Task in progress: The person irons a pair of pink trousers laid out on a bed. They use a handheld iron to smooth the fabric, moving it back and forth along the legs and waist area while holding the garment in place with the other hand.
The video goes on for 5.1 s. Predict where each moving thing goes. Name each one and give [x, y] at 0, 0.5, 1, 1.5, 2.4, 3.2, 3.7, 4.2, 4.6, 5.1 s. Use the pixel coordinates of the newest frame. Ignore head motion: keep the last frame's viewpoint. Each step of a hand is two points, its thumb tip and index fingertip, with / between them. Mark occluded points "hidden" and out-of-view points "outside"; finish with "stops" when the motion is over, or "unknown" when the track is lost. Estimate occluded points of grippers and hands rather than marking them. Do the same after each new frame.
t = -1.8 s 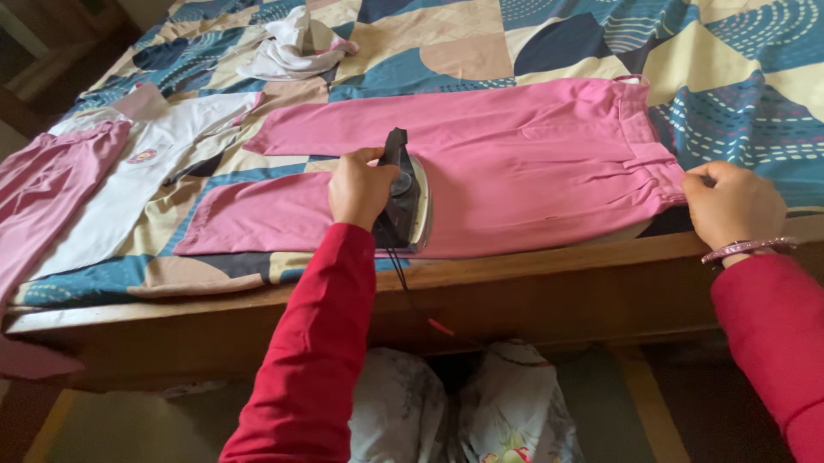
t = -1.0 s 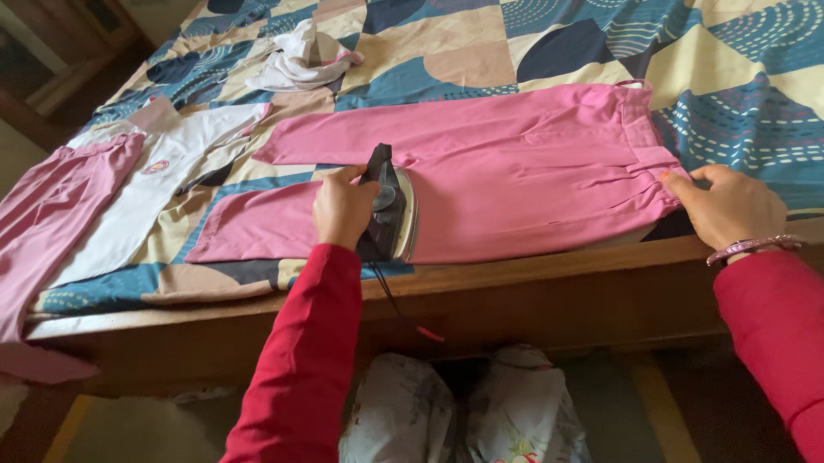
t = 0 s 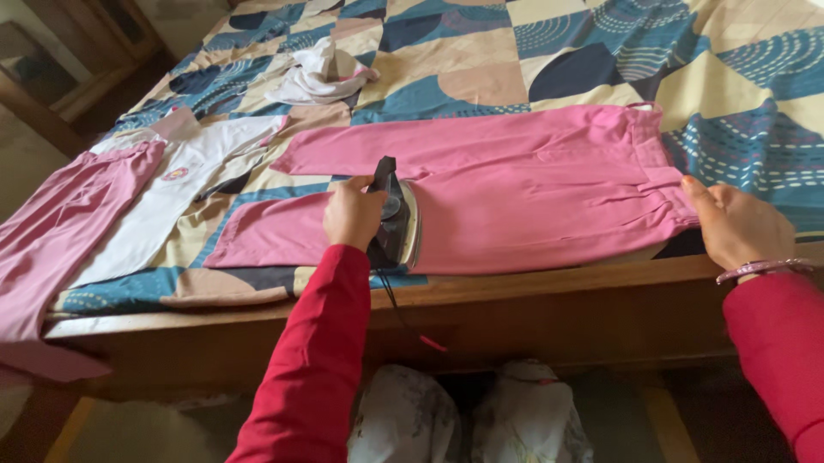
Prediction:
black clothes iron: [393, 219] [371, 231] [371, 231] [370, 219] [378, 216] [374, 204] [370, 206] [366, 200] [367, 196] [348, 200]
pink trousers: [496, 190] [477, 192] [458, 200] [437, 170] [444, 168] [448, 176] [445, 174] [437, 175] [435, 172] [430, 179]
left hand: [385, 193]/[369, 178] [307, 218]/[303, 207] [254, 251]/[258, 249] stops
right hand: [691, 186]/[707, 218] [775, 156]/[745, 166] [449, 225]/[458, 192] [372, 203]/[391, 157] [382, 198]/[386, 157] [381, 184]/[387, 148] [376, 184]/[379, 150] [374, 180]/[370, 149] [369, 176]/[382, 143] [352, 179]/[363, 144]

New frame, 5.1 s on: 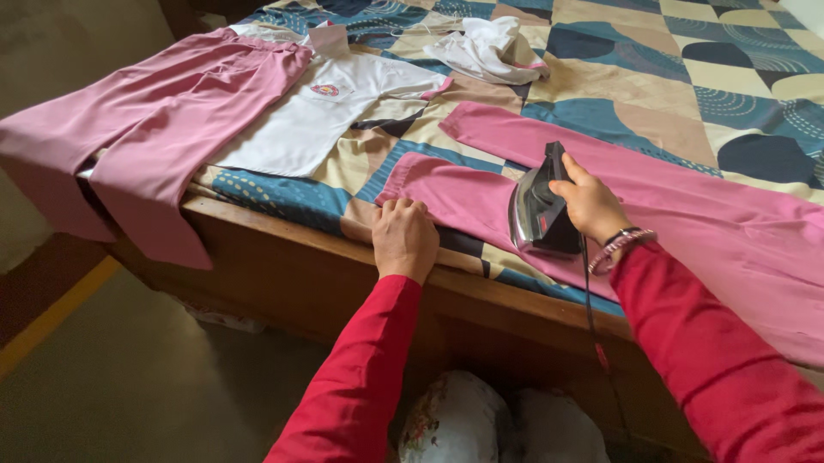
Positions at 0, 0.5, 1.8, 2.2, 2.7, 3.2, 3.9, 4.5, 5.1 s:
black clothes iron: [543, 206] [529, 206] [496, 209] [490, 200] [488, 197] [489, 194] [493, 191] [537, 195] [586, 199]
pink trousers: [657, 221] [651, 220] [647, 224] [654, 217] [641, 206] [622, 189] [607, 177] [623, 174] [668, 177]
left hand: [425, 216]/[423, 215] [426, 217]/[423, 216] [414, 211]/[407, 192] [412, 195]/[400, 176] [418, 152]/[411, 140] [410, 140]/[409, 128] [413, 139]/[410, 138] [435, 139]/[443, 135] [435, 135]/[446, 130]
right hand: [554, 186]/[569, 155] [537, 182]/[554, 150] [501, 185]/[516, 150] [496, 176]/[512, 145] [492, 175]/[511, 142] [492, 174]/[510, 140] [496, 167]/[495, 139] [552, 170]/[554, 147] [607, 181]/[611, 150]

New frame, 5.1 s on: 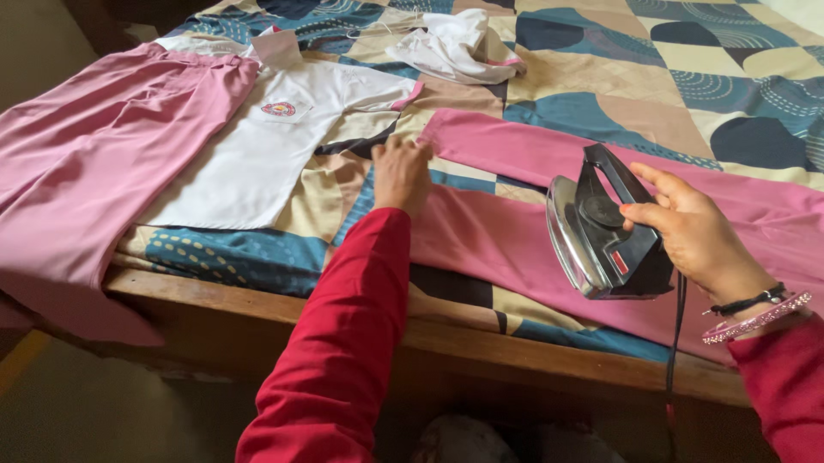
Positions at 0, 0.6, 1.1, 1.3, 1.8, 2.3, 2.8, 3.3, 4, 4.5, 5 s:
black clothes iron: [603, 228] [597, 237] [619, 249] [629, 243] [588, 239] [562, 252] [557, 243] [543, 257] stops
pink trousers: [734, 229] [787, 247] outside outside outside [820, 268] [820, 268] [820, 268] [681, 244] [684, 245] [691, 260]
left hand: [419, 159]/[431, 151] [454, 194]/[440, 180] [377, 214]/[355, 194] [438, 229]/[430, 217] [426, 262]/[430, 265] [506, 263]/[515, 256] [508, 263]/[504, 246] [454, 226]/[457, 206] [378, 181]/[363, 183] [371, 170]/[382, 158] [363, 217]/[344, 196]
right hand: [629, 209]/[627, 170] [625, 221]/[623, 178] [655, 232]/[653, 185] [669, 228]/[663, 180] [614, 223]/[613, 184] [582, 236]/[585, 197] [571, 232]/[571, 193] [682, 258]/[675, 226] [720, 351]/[713, 308] [723, 355]/[715, 313] [734, 355]/[729, 314]

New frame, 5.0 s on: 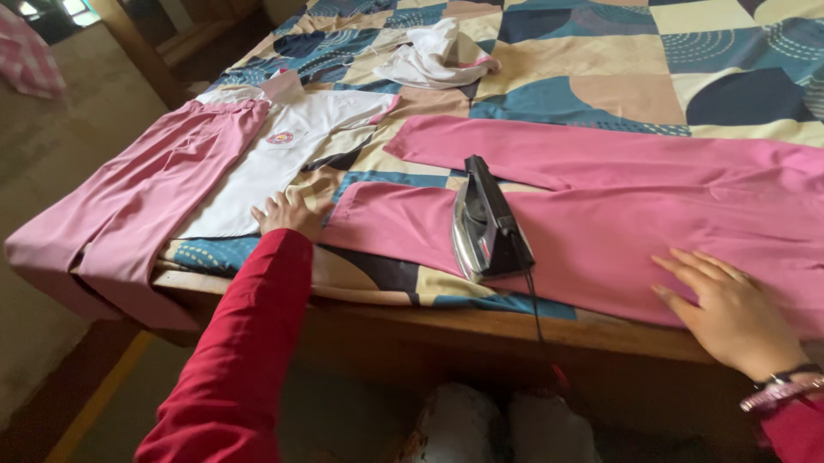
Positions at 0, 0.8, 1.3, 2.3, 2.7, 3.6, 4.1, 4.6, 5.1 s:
black clothes iron: [487, 225] [462, 212] [479, 214] [480, 231] [472, 228] [454, 222] [446, 222] [440, 219] [436, 217]
pink trousers: [599, 206] [630, 219] stops
left hand: [332, 204]/[319, 188] [467, 187]/[459, 179] [473, 202]/[476, 169] [474, 205]/[485, 180] [461, 204]/[472, 179] [441, 199]/[451, 174] [433, 200]/[441, 175] [427, 196]/[436, 171] [422, 193]/[432, 171]
right hand: [661, 293]/[662, 255] [703, 301]/[711, 271] stops

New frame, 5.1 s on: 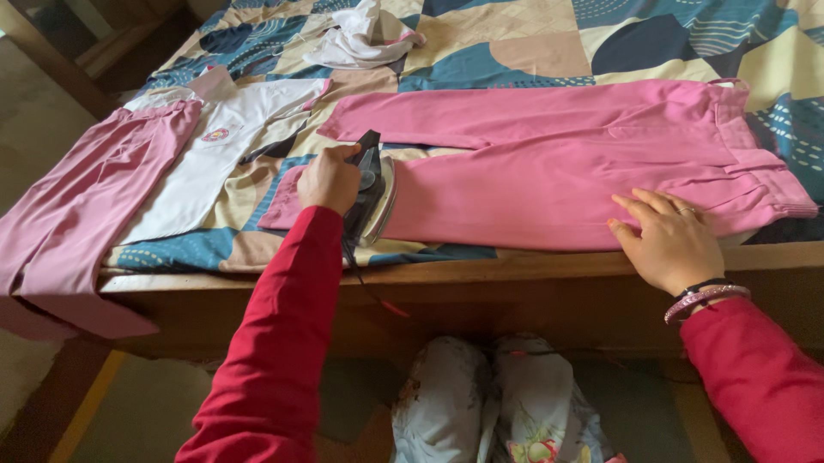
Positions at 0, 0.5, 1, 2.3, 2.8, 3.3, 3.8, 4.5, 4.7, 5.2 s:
black clothes iron: [368, 190] [365, 189] [364, 188] [351, 190] [350, 189] [348, 188] [345, 188] [337, 194] [339, 192] [331, 196]
left hand: [348, 169]/[356, 147] [343, 167]/[352, 144] [340, 165]/[348, 144] [328, 173]/[335, 148] [326, 169]/[335, 147] [323, 167]/[332, 144] [321, 171]/[328, 146] [314, 175]/[319, 151] [313, 170]/[321, 147] [308, 174]/[314, 151]

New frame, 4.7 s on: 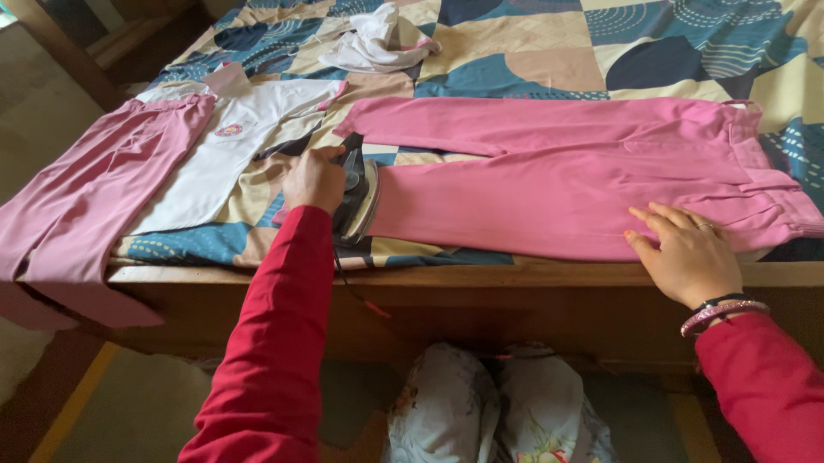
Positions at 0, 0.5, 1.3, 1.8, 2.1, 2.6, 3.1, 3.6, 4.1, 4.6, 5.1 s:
black clothes iron: [354, 192] [347, 195] [336, 194] [280, 193] [239, 202] [204, 223] [209, 225] [179, 244] [169, 251] [234, 215] [341, 196]
left hand: [331, 168]/[340, 146] [326, 172]/[333, 149] [316, 174]/[320, 149] [264, 183]/[251, 147] [223, 198]/[204, 158] [185, 226]/[167, 189] [191, 227]/[172, 187] [159, 249]/[139, 207] [150, 258]/[128, 216] [219, 217]/[207, 177] [338, 181]/[342, 152]
right hand: [630, 237]/[637, 209] [631, 239]/[637, 209] [629, 240]/[636, 211] [608, 231]/[617, 201] [439, 233]/[428, 221] [338, 202]/[331, 180] [362, 222]/[362, 206] [330, 230]/[328, 210] [384, 156]/[392, 142] [401, 154]/[419, 155] [402, 158]/[417, 157]

